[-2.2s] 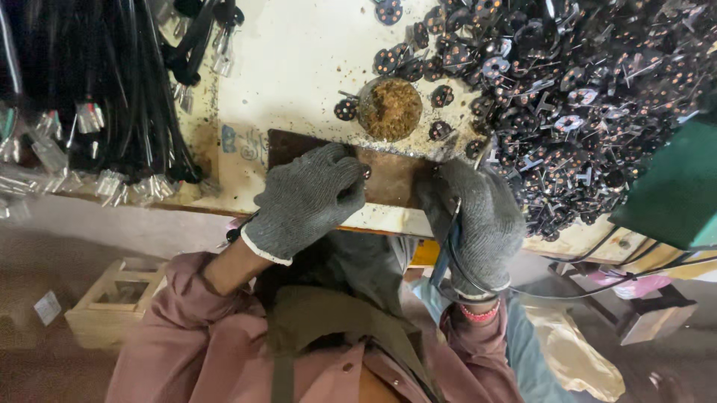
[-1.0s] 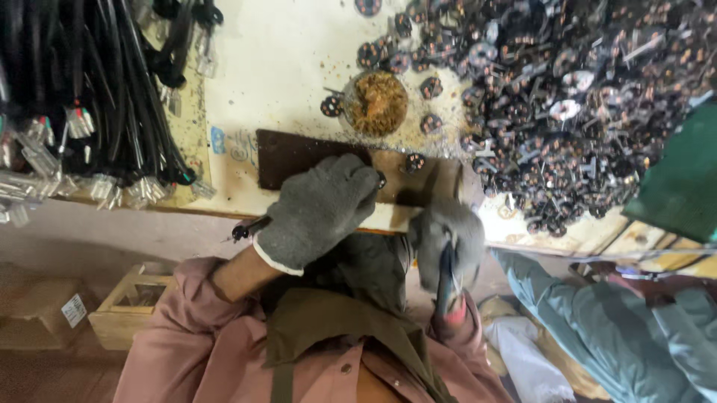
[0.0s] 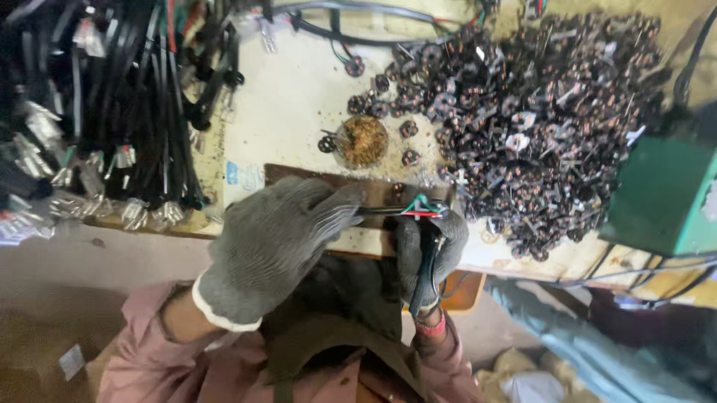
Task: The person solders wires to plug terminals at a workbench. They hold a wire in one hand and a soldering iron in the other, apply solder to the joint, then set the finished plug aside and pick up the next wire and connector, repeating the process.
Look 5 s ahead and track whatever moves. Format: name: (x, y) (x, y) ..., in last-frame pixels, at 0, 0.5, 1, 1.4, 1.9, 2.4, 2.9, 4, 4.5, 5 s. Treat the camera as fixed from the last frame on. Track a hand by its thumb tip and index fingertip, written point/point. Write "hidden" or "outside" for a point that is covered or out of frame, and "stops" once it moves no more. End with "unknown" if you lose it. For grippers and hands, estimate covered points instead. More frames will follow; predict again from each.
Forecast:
soldering iron with blue handle: (432, 249) (440, 266) (441, 263) (439, 257) (440, 189) (427, 248) (428, 246) (413, 260) (419, 271) (426, 262)
black cable with soldered round plug: (375, 210) (341, 244) (373, 291) (351, 266) hidden hidden hidden hidden hidden hidden
black cable with red and green wires: hidden hidden hidden hidden hidden hidden (174, 86) (352, 223) (351, 245) (356, 251)
left hand: (346, 224)/(360, 190) (319, 260)/(328, 233) (325, 296)/(346, 280) (320, 276)/(341, 249) (451, 251)/(468, 227) (165, 112)/(139, 104) (178, 135)/(160, 99) (346, 235)/(345, 221) (354, 247)/(354, 229) (354, 253)/(354, 237)
right hand: (408, 220)/(432, 216) (395, 256)/(423, 241) (398, 259)/(419, 231) (388, 246)/(405, 234) (401, 234)/(419, 218) (390, 230)/(416, 212) (394, 231)/(420, 213) (387, 233)/(409, 226) (369, 246)/(405, 230) (378, 252)/(412, 224)

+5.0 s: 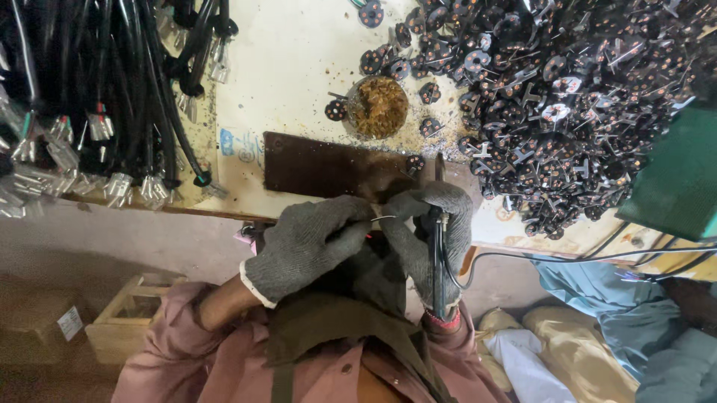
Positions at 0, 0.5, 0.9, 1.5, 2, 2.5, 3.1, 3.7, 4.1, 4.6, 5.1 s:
soldering iron with blue handle: (438, 237) (439, 230) (451, 242) (418, 221) (423, 248) (418, 247) (422, 246) (419, 246) (418, 247) (412, 246) (423, 242)
black cable with red and green wires: (364, 226) (363, 222) (342, 150) (339, 184) (260, 218) (258, 219) (266, 216) stops
round black terminal disc: (414, 163) (414, 163) (414, 163) (384, 175) (375, 177) stops
left hand: (363, 229)/(363, 212) (371, 222)/(369, 215) (349, 160)/(340, 147) (340, 181)/(334, 173) (366, 194)/(362, 182) (366, 195)/(360, 188) (371, 199)/(363, 190) (369, 199)/(363, 190) (370, 197)/(365, 188) (369, 198)/(362, 191) (370, 199)/(360, 192)
right hand: (386, 226)/(425, 197) (388, 215)/(410, 199) (416, 191)/(451, 192) (383, 186)/(409, 181) (423, 242)/(423, 221) (410, 243)/(417, 224) (405, 233)/(411, 224) (402, 241)/(411, 226) (400, 241)/(413, 226) (398, 240)/(405, 224) (407, 232)/(415, 216)

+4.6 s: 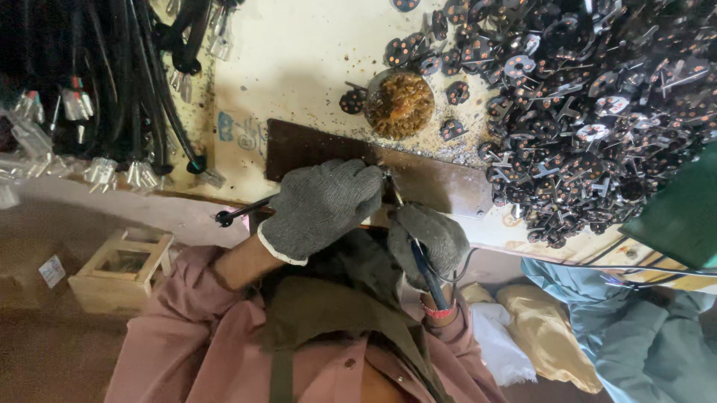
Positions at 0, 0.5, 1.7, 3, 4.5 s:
soldering iron with blue handle: (413, 241) (423, 235) (458, 272) (429, 239) (442, 226)
black cable with red and green wires: (264, 203) (263, 203) (260, 200) (272, 215) (266, 218)
left hand: (374, 190)/(368, 183) (375, 191)/(366, 184) (374, 197)/(375, 186) (388, 182)/(376, 180) (376, 202)/(376, 191)
right hand: (398, 232)/(408, 219) (407, 222)/(418, 208) (439, 233)/(424, 220) (383, 217)/(410, 201) (400, 203)/(404, 187)

